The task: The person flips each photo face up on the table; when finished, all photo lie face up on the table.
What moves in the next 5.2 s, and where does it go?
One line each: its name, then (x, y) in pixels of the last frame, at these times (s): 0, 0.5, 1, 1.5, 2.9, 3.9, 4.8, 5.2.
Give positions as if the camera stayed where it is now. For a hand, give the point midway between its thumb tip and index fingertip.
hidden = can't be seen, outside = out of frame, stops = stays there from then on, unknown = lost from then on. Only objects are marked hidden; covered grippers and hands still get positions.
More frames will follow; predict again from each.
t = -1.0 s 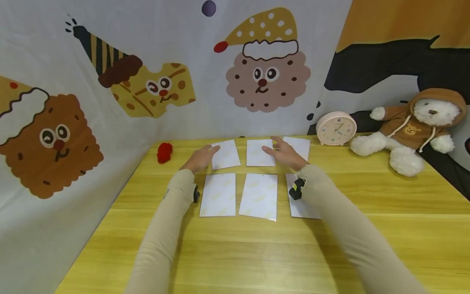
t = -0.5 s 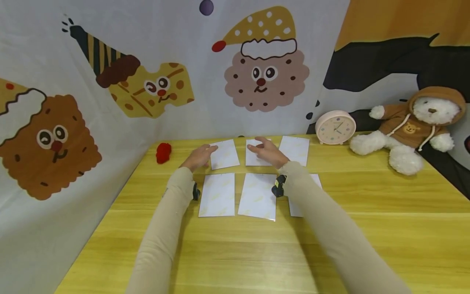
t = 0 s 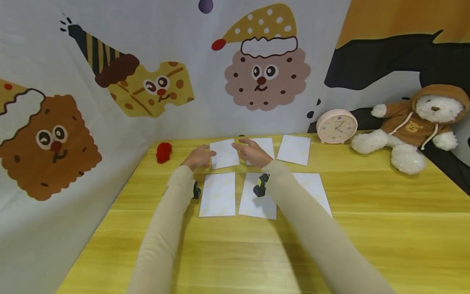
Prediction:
photo of a motorcycle rider: (224, 154) (224, 154) (224, 154) (220, 150) (222, 149) (220, 140) (220, 154) (220, 154)
left hand: (213, 149) (214, 149) (214, 148) (209, 145) (224, 141) (211, 144) (215, 158) (214, 158)
right hand: (236, 142) (231, 144) (232, 146) (222, 149) (224, 135) (231, 142) (232, 160) (231, 160)

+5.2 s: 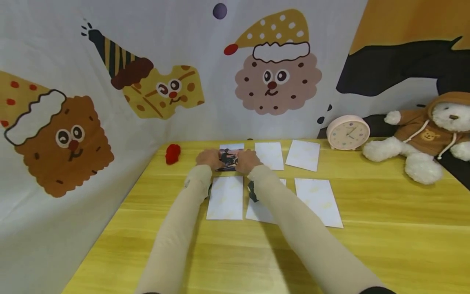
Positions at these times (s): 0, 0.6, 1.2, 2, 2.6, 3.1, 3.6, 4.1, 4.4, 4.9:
photo of a seated person in a room: (269, 156) (269, 156) (269, 156) (268, 155) (267, 154) (268, 148) (267, 149) (265, 148) (263, 144) (264, 142)
left hand: (222, 161) (223, 148) (250, 148) (262, 156) (257, 152) (260, 147) (262, 141) (265, 138) (268, 138) (265, 146)
right hand: (239, 163) (239, 150) (268, 142) (274, 151) (263, 150) (263, 148) (262, 143) (266, 137) (268, 133) (275, 138)

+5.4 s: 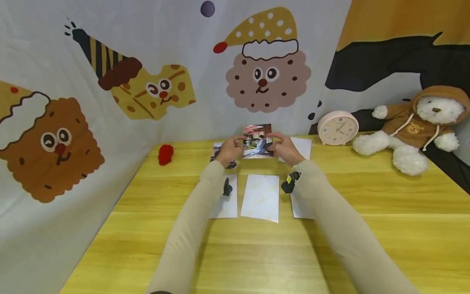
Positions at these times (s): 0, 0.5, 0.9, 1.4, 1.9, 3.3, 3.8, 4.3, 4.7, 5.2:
photo of a seated person in a room: (257, 141) (256, 150) (256, 152) (254, 151) (254, 152) (251, 150) stops
dark photo of a person in a gym: (300, 148) (300, 148) (300, 148) (300, 148) (300, 148) (294, 147) (292, 147) (285, 145) (285, 137) (286, 136)
left hand: (246, 145) (245, 154) (245, 159) (245, 159) (246, 158) (281, 143) (283, 148) (288, 137) (295, 139) (282, 142)
right hand: (269, 140) (265, 153) (265, 155) (264, 155) (263, 155) (288, 150) (288, 148) (288, 137) (294, 131) (299, 136)

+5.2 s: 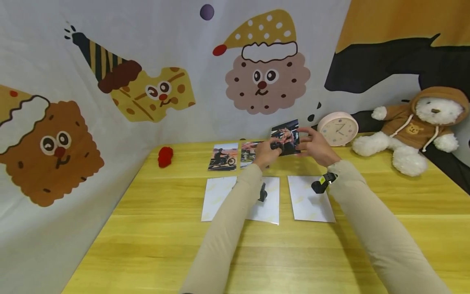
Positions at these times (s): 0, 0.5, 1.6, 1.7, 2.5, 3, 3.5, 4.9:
dark photo of a person in a gym: (286, 138) (287, 142) (286, 151) stops
left hand: (282, 143) (275, 146) (277, 160) (276, 164) (273, 156) (231, 158) (208, 189) (221, 180)
right hand: (299, 138) (302, 145) (300, 155) (300, 154) (299, 154) (290, 142) (252, 172) (227, 174)

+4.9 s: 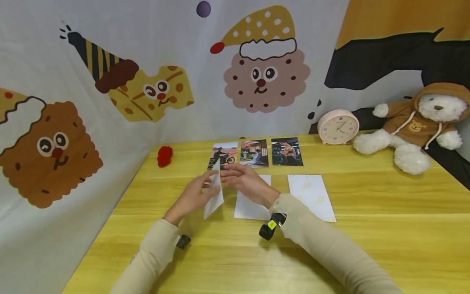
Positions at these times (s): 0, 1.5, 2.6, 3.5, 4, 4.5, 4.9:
green forest photo: (214, 189) (209, 180) (212, 194) (213, 188) stops
left hand: (220, 179) (195, 175) (203, 192) (204, 183) (233, 195) (250, 203) (254, 202)
right hand: (226, 174) (223, 178) (223, 189) (221, 183) (245, 185) (267, 196) (268, 188)

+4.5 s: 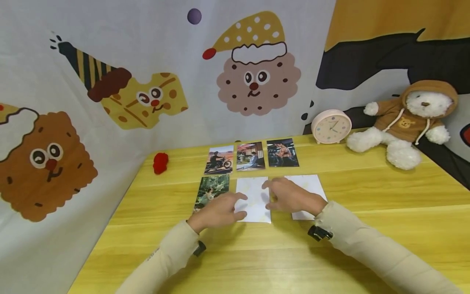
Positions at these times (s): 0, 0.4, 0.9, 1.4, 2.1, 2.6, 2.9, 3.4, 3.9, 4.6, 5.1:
photo of a woman in a dark suit: (253, 199) (252, 198) (250, 193) (250, 188) (251, 190) (248, 190) (243, 184) (247, 184) (253, 195) stops
left hand: (248, 206) (252, 204) (256, 197) (257, 183) (249, 170) (243, 173) (235, 173) (238, 179) (243, 196) stops
right hand: (265, 197) (265, 189) (270, 177) (261, 176) (252, 173) (244, 180) (251, 182) (260, 178) (263, 188) stops

